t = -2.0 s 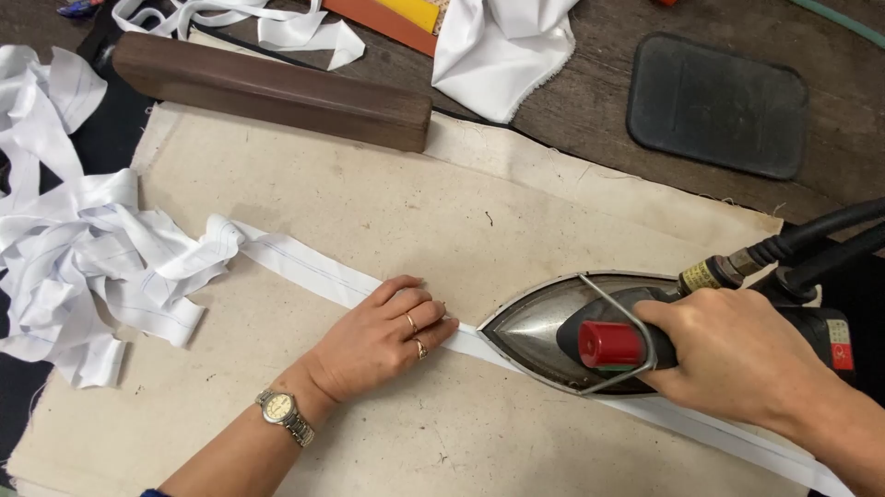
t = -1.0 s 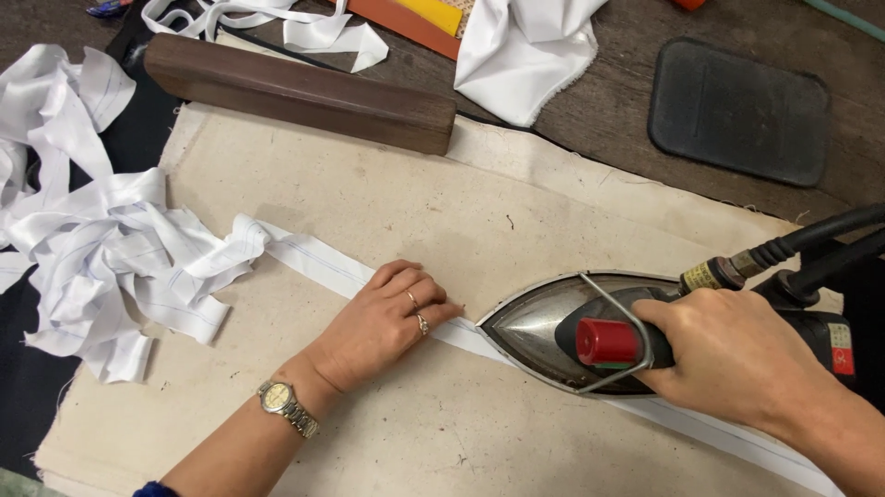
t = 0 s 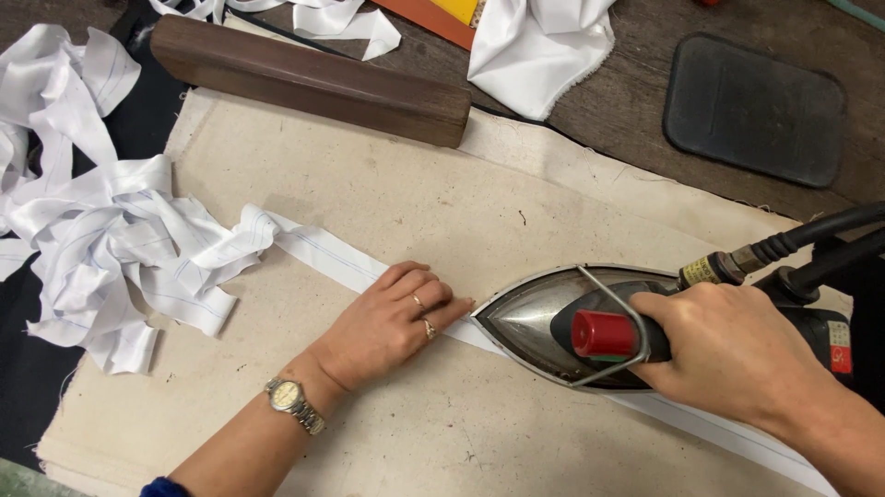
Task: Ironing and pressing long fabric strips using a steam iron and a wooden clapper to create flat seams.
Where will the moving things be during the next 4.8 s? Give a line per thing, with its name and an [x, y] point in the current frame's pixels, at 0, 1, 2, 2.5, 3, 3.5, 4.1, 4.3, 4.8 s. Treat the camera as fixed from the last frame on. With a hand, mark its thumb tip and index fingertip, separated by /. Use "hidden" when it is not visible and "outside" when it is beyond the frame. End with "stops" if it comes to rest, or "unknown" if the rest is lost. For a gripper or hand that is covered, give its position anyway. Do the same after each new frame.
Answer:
steam iron with red button: [631, 329] [628, 328] [615, 323] [613, 323] [605, 320] [592, 316] [593, 317] [592, 316] [573, 311]
long white fabric strip: [357, 269] [342, 262] [342, 262] [333, 258] [335, 258] [315, 247] [316, 248] [316, 249] [307, 245]
left hand: [444, 309]/[472, 299] [426, 298]/[457, 288] [433, 306]/[450, 301] [421, 299]/[435, 298] [423, 301]/[437, 297] [398, 288]/[414, 285] [401, 296]/[414, 292] [401, 298]/[414, 292] [393, 290]/[409, 282]
right hand: [640, 351]/[661, 354] [637, 353]/[660, 354] [624, 346]/[647, 352] [620, 347]/[641, 350] [611, 344]/[637, 351] [599, 339]/[623, 343] [600, 340]/[626, 346] [602, 339]/[624, 344] [581, 331]/[605, 337]

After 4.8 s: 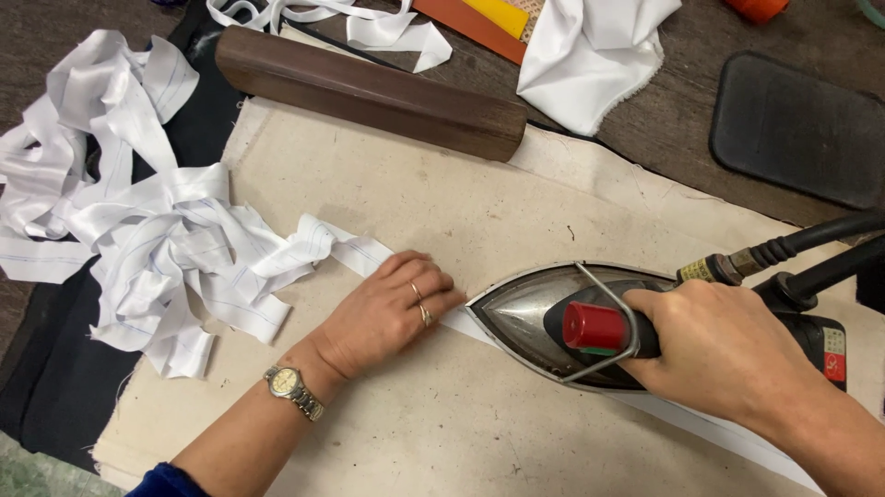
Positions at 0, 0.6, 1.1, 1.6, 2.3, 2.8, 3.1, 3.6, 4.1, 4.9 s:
steam iron with red button: [625, 327] [626, 328] [613, 323] [604, 318] [592, 313] [580, 309] [580, 312] [586, 312] [594, 313] [645, 327]
dark wooden clapper: [371, 95] [371, 95] [371, 95] [371, 95] [371, 95] [371, 95] [375, 96] [308, 169] [303, 191] [342, 218]
long white fabric strip: [366, 255] [357, 250] [359, 250] [336, 239] [334, 238] [390, 280] stops
left hand: [446, 301]/[462, 293] [430, 292]/[448, 290] [432, 295]/[449, 288] [408, 279]/[431, 276] [409, 279]/[433, 274] [397, 197]/[404, 165] [407, 139]/[439, 77] [324, 224]/[381, 161] [328, 246]/[373, 194] [362, 270]/[412, 219]
right hand: [634, 348]/[659, 355] [630, 349]/[656, 359] [618, 341]/[648, 350] [609, 337]/[637, 347] [596, 332]/[619, 336] [580, 327]/[601, 330] [576, 332]/[593, 332] [573, 330]/[596, 330] [581, 328]/[596, 324] [638, 351]/[651, 348]

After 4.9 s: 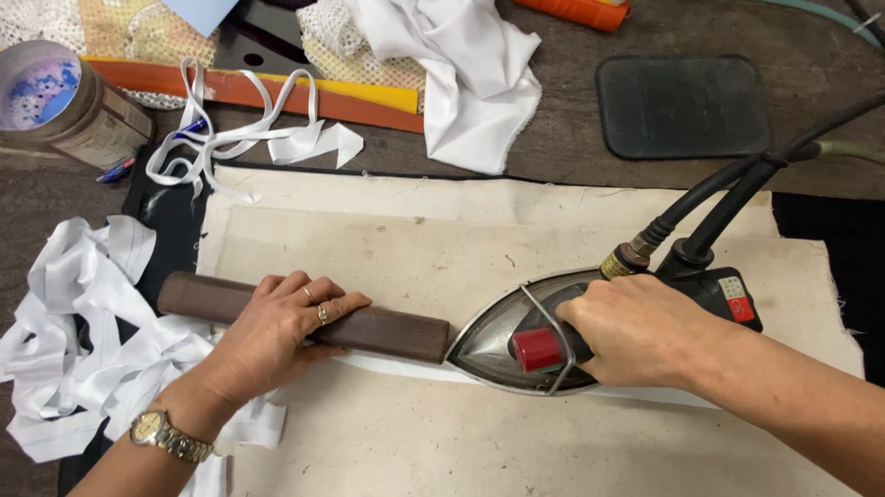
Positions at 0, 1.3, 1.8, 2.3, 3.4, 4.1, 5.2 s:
steam iron with red button: [584, 331] [686, 324] [722, 319] [774, 311] [767, 197] [778, 193] [778, 193]
dark wooden clapper: [304, 318] [413, 334] [455, 339] [494, 343] [581, 342] [403, 252] [403, 252]
long white fabric strip: [387, 364] [387, 364] [387, 364] [387, 364] [387, 364] [470, 368] [575, 402]
left hand: [338, 354]/[368, 295] [439, 364]/[470, 314] [481, 366]/[508, 316] [521, 370]/[546, 320] [604, 373]/[627, 325] [243, 365]/[235, 333] [446, 368]/[468, 380]
right hand: [583, 354]/[595, 348] [714, 345]/[721, 347] [753, 342]/[761, 342] [809, 328]/[830, 334] [770, 146]/[808, 121] [643, 400]/[654, 395] outside

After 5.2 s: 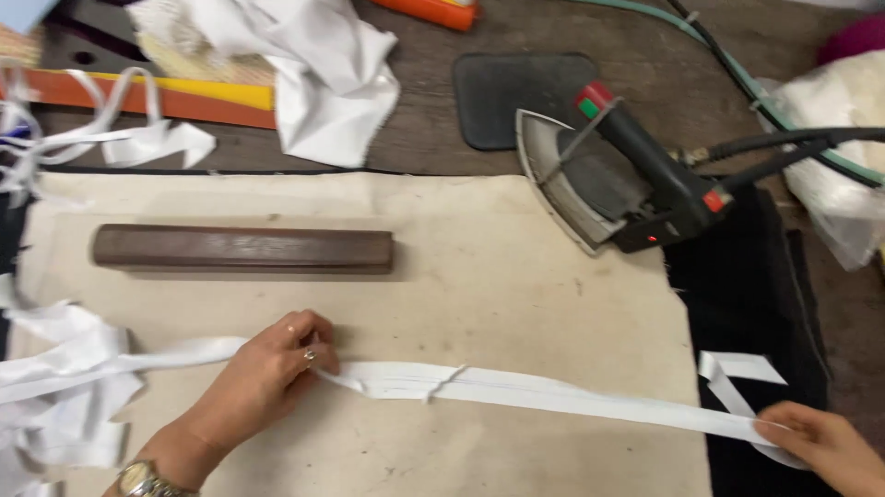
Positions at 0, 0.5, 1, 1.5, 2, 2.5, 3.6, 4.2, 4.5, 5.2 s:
long white fabric strip: [449, 384] [446, 380] [424, 356] [423, 360] stops
left hand: [310, 364]/[331, 373] [322, 400]/[303, 371] [286, 332]/[284, 322] [396, 341]/[400, 340] [404, 360]/[402, 356] [407, 375]/[414, 356] [406, 362]/[417, 349] [412, 361]/[417, 347] stops
right hand: [752, 423]/[752, 433] [748, 425]/[750, 430] [591, 369]/[584, 361] [454, 355]/[443, 351] [442, 352]/[435, 350] [439, 352]/[434, 353] [445, 352]/[434, 341] [434, 354]/[432, 349] stops

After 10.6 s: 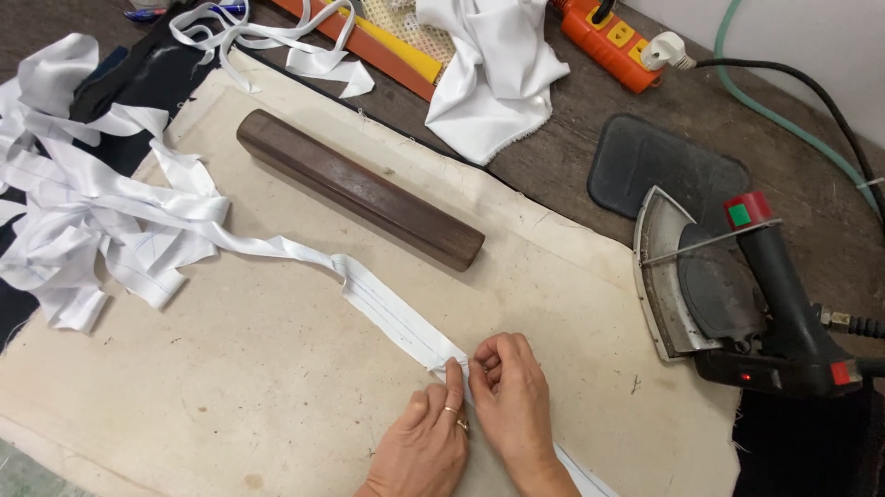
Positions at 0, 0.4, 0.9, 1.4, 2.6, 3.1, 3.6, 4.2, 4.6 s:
steam iron with red button: [730, 287] [730, 287] [736, 291] [651, 332] [630, 351] [612, 353] [600, 349] [590, 348] [584, 349]
left hand: [458, 424]/[461, 377] [459, 416]/[463, 362] [458, 419]/[462, 364] [462, 419]/[462, 363] [457, 412]/[458, 365] [452, 414]/[452, 372] [431, 372]/[433, 359] [424, 383]/[426, 358] [414, 366]/[415, 350]
right hand: [473, 361]/[479, 364] [473, 364]/[480, 366] [756, 256]/[781, 243] [667, 352]/[659, 345] [641, 380]/[654, 379] [622, 380]/[633, 377] [612, 376]/[622, 371] [614, 375]/[611, 372] [605, 373]/[602, 370]

